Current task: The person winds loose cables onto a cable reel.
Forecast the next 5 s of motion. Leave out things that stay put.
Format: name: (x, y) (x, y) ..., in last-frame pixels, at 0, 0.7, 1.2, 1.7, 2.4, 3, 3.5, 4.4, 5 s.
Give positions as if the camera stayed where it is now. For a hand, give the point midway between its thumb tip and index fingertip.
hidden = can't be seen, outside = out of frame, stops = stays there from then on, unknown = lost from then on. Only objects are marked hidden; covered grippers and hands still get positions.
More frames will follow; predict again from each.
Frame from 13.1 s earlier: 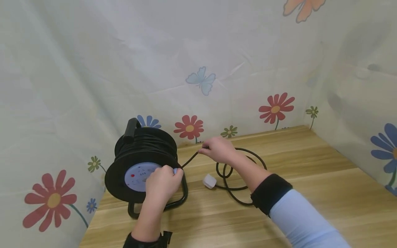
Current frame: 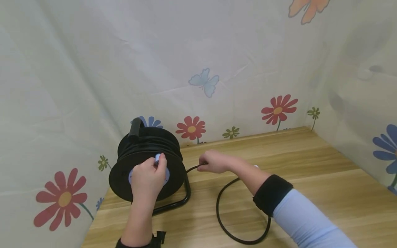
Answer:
black power cable with white plug: (230, 183) (236, 163) (251, 143) (253, 139) (250, 141) (248, 145) (241, 147) (234, 152) (232, 152)
left hand: (164, 164) (166, 165) (171, 168) (170, 168) (173, 168) (178, 172) (180, 174) (184, 186) (181, 193)
right hand: (204, 169) (228, 156) (247, 146) (248, 145) (245, 147) (243, 151) (235, 154) (219, 160) (206, 166)

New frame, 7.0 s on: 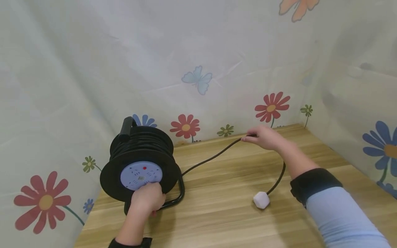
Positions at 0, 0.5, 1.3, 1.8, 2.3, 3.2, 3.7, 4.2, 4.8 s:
black power cable with white plug: (249, 136) (245, 136) (230, 140) (218, 143) (208, 148) (189, 160) (189, 159) (204, 152) (225, 143)
left hand: (166, 197) (165, 196) (147, 202) (135, 202) (126, 198) (115, 184) (115, 179) stops
right hand: (248, 142) (243, 141) (227, 146) (215, 149) (206, 154) (187, 164) (188, 164) (204, 156) (225, 146)

